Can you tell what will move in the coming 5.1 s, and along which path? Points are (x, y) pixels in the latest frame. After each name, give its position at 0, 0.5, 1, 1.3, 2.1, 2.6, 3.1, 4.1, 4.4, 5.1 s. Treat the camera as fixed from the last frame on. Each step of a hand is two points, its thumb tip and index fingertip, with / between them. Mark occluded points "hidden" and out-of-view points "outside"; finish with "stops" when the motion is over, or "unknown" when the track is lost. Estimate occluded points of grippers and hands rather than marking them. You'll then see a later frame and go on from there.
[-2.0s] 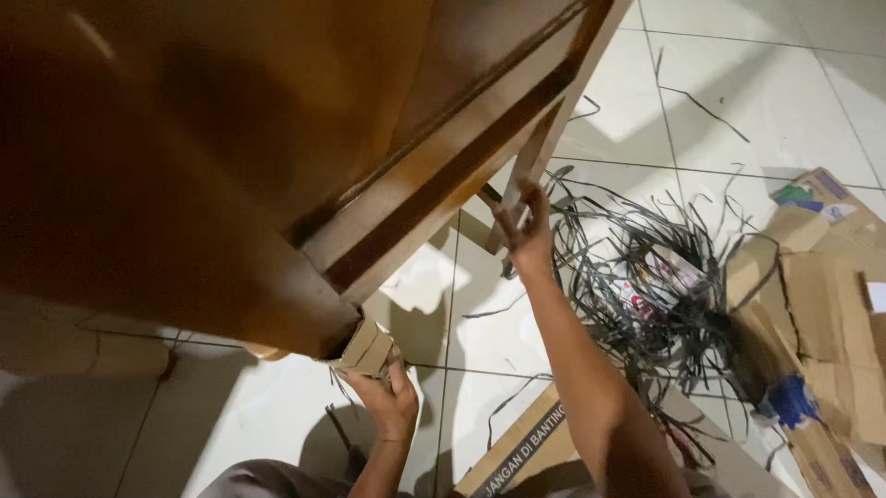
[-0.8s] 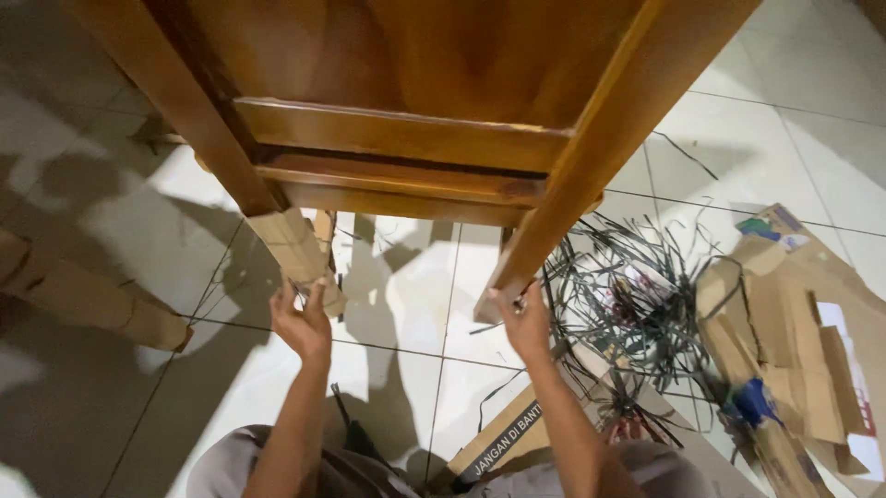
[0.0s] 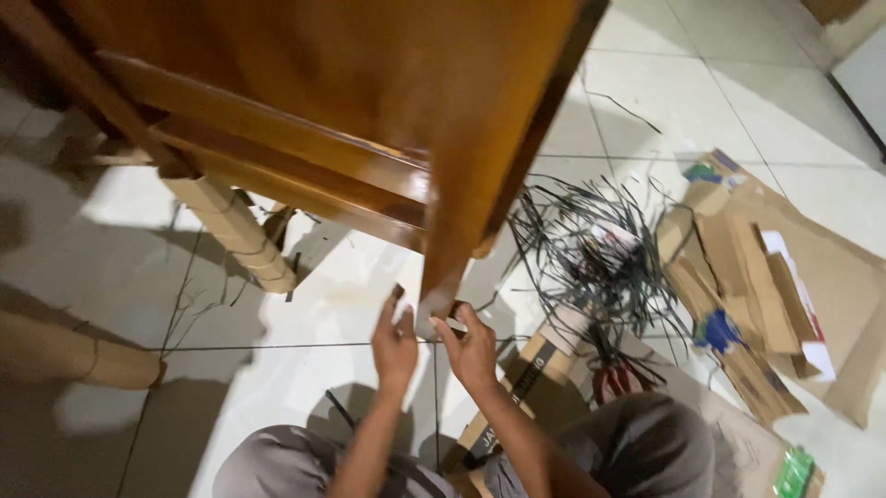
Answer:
varnished wooden chair: (346, 145) (416, 118) (416, 118) (416, 118) (416, 118) (416, 118) (416, 118) (390, 130) (386, 119) (398, 122)
folded notched cardboard strip: (730, 349) (730, 349) (730, 349) (730, 349) (711, 354) (734, 339) (592, 361) (492, 380) (474, 360) (476, 380)
left hand: (406, 309)/(399, 289) (505, 368)/(505, 350) (628, 429)/(635, 416) (661, 422)/(663, 407) (670, 396)/(676, 391) (704, 352)/(697, 335) (630, 352)/(618, 343) (462, 319)/(424, 296) (464, 311)/(426, 289) (425, 316)/(396, 305)
right hand: (434, 320)/(448, 321) (520, 359)/(510, 351) (625, 389)/(620, 393) (665, 366)/(657, 379) (724, 391)/(731, 386) (772, 383)/(788, 389) (674, 379)/(641, 361) (495, 325)/(496, 314) (478, 277)/(485, 265) (468, 269)/(460, 226)

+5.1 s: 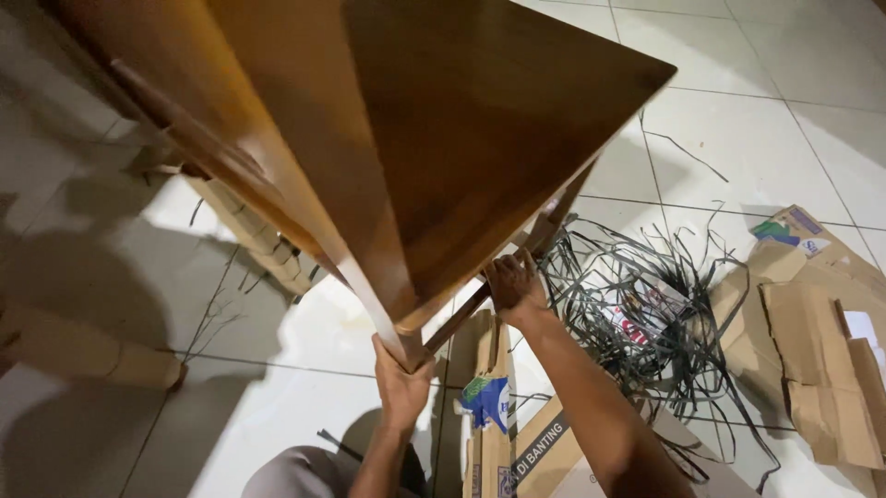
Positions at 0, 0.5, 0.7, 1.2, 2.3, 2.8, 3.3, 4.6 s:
varnished wooden chair: (429, 152) (417, 154) (418, 159) (383, 167) (375, 183) stops
folded notched cardboard strip: (487, 408) (487, 408) (487, 408) (487, 408) (483, 437) (488, 426) (422, 338) (423, 332)
left hand: (430, 359)/(402, 342) (359, 365)/(328, 344) (337, 359)/(307, 345) (293, 336)/(273, 341) (410, 392)/(450, 411) (401, 442)/(406, 456) (402, 398)/(381, 400) (398, 343)/(396, 332)
right hand: (487, 310)/(485, 263) (462, 322)/(463, 294) (448, 334)/(453, 310) (419, 371)/(422, 333) outside/(475, 489) (545, 471)/(539, 449) (474, 354)/(466, 351) (444, 339)/(454, 329)

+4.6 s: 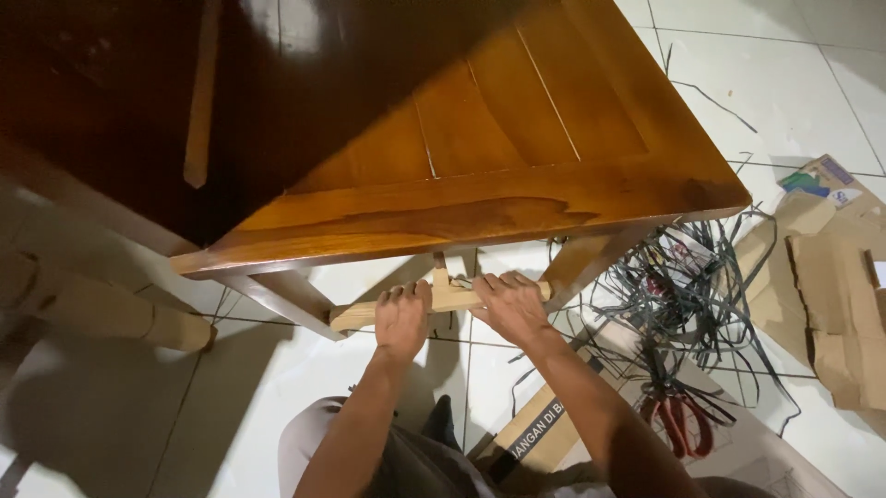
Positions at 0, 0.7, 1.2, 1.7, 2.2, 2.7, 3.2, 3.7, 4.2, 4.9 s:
short black plastic string: (519, 380) (519, 380) (519, 380) (519, 380) (519, 380) (519, 384) (527, 363) (547, 349) (532, 347) (510, 324)
left hand: (423, 308)/(421, 297) (425, 295)/(419, 298) (423, 308)/(421, 299) (471, 320)/(480, 272) (470, 295)/(470, 291) (475, 307)/(470, 299) (470, 306)/(469, 295) (473, 301)/(468, 302) (469, 304)/(466, 302) (490, 304)/(484, 302)
right hand: (473, 302)/(484, 292) (478, 305)/(476, 288) (483, 303)/(481, 290) (486, 294)/(487, 289) (483, 322)/(479, 281) (539, 395)/(525, 371) (524, 387)/(528, 377) (559, 379)/(558, 391) (537, 355)/(533, 358) (521, 307)/(520, 311)

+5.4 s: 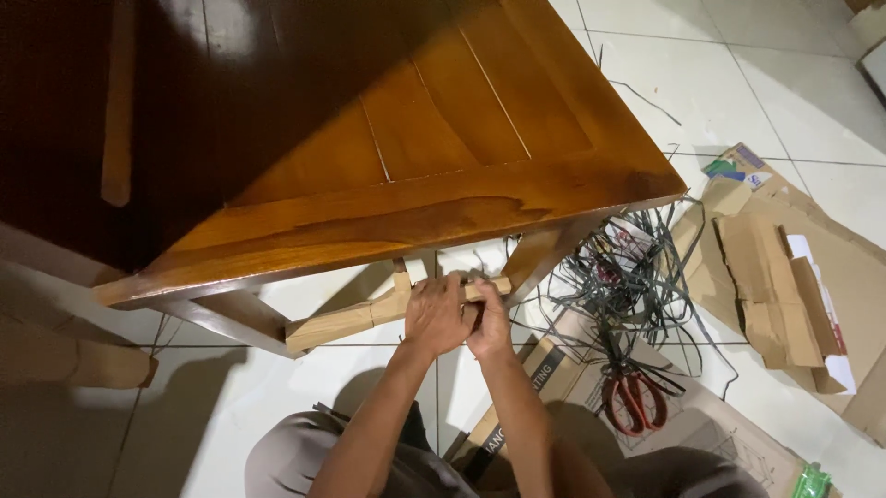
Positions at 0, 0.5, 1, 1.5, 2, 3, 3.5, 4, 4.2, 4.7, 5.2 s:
short black plastic string: (473, 284) (479, 291) (490, 298) (492, 308) (492, 302) stops
left hand: (469, 304)/(457, 293) (489, 276)/(489, 279) (491, 292)/(490, 298) (482, 283)/(487, 278) (489, 276)/(489, 273) (495, 306)/(486, 311) (490, 298)/(496, 297) (488, 295)/(493, 293) (490, 294)/(495, 292) (497, 297)/(489, 292) (495, 290)/(498, 289)
right hand: (474, 271)/(473, 277) (482, 281)/(478, 293) (490, 305)/(489, 305) (496, 310)/(492, 319) (504, 307)/(499, 314) (495, 312)/(493, 314) (503, 302)/(501, 300) (503, 302)/(498, 297) (503, 302)/(496, 294) (497, 306)/(494, 305) (495, 304)/(494, 298)

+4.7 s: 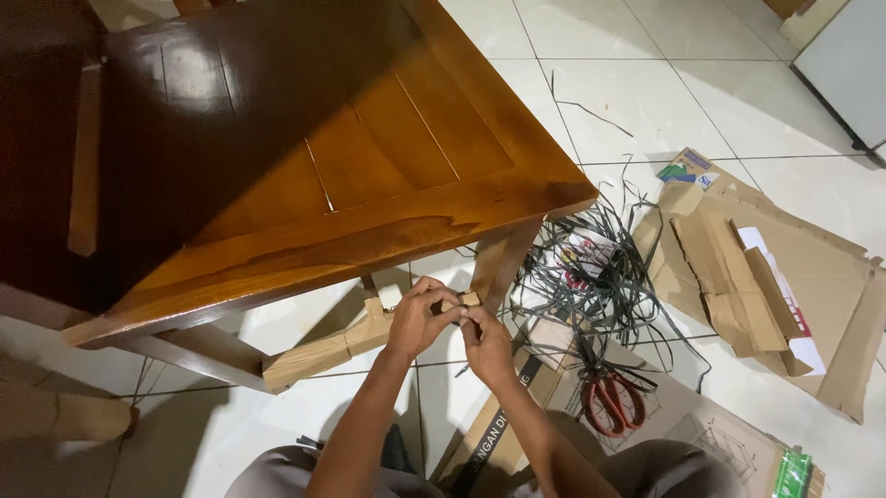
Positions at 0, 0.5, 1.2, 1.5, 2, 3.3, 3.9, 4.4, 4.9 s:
left hand: (463, 309)/(455, 305) (460, 303)/(463, 301) (458, 299)/(456, 302) (451, 293)/(454, 298) (451, 311)/(461, 286) (450, 287)/(452, 295) (460, 296)/(462, 299) (463, 309)/(465, 309) (461, 307)/(468, 308)

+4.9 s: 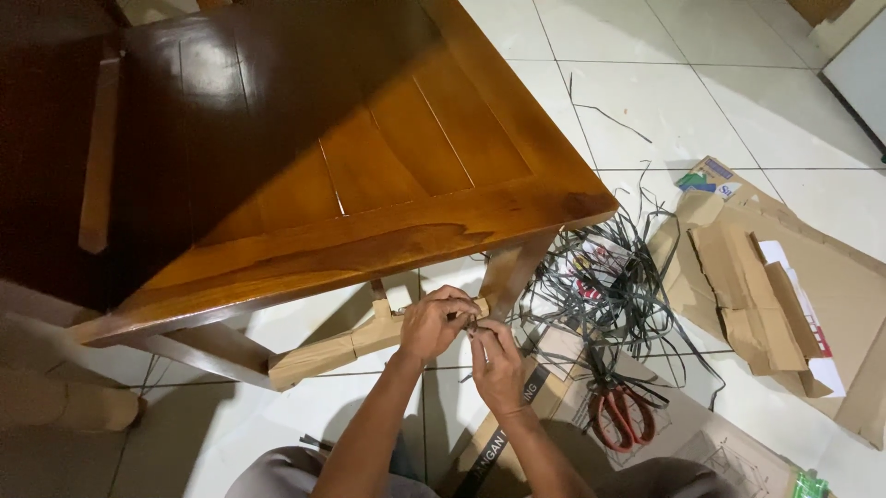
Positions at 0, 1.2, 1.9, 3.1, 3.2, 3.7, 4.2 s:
short black plastic string: (469, 324) (466, 320) (471, 317) (464, 312) (464, 312) (463, 310) (470, 306)
left hand: (470, 312)/(478, 313) (466, 313)/(472, 310) (473, 309)/(474, 307) (462, 292)/(456, 301) (462, 290)/(456, 299) (467, 292)/(461, 297) (464, 307)/(464, 311)
right hand: (475, 334)/(470, 335) (477, 321)/(472, 316) (473, 322)/(473, 316) (472, 328)/(471, 326) (475, 331)/(475, 333) (468, 325)/(465, 329) (484, 314)/(468, 319)

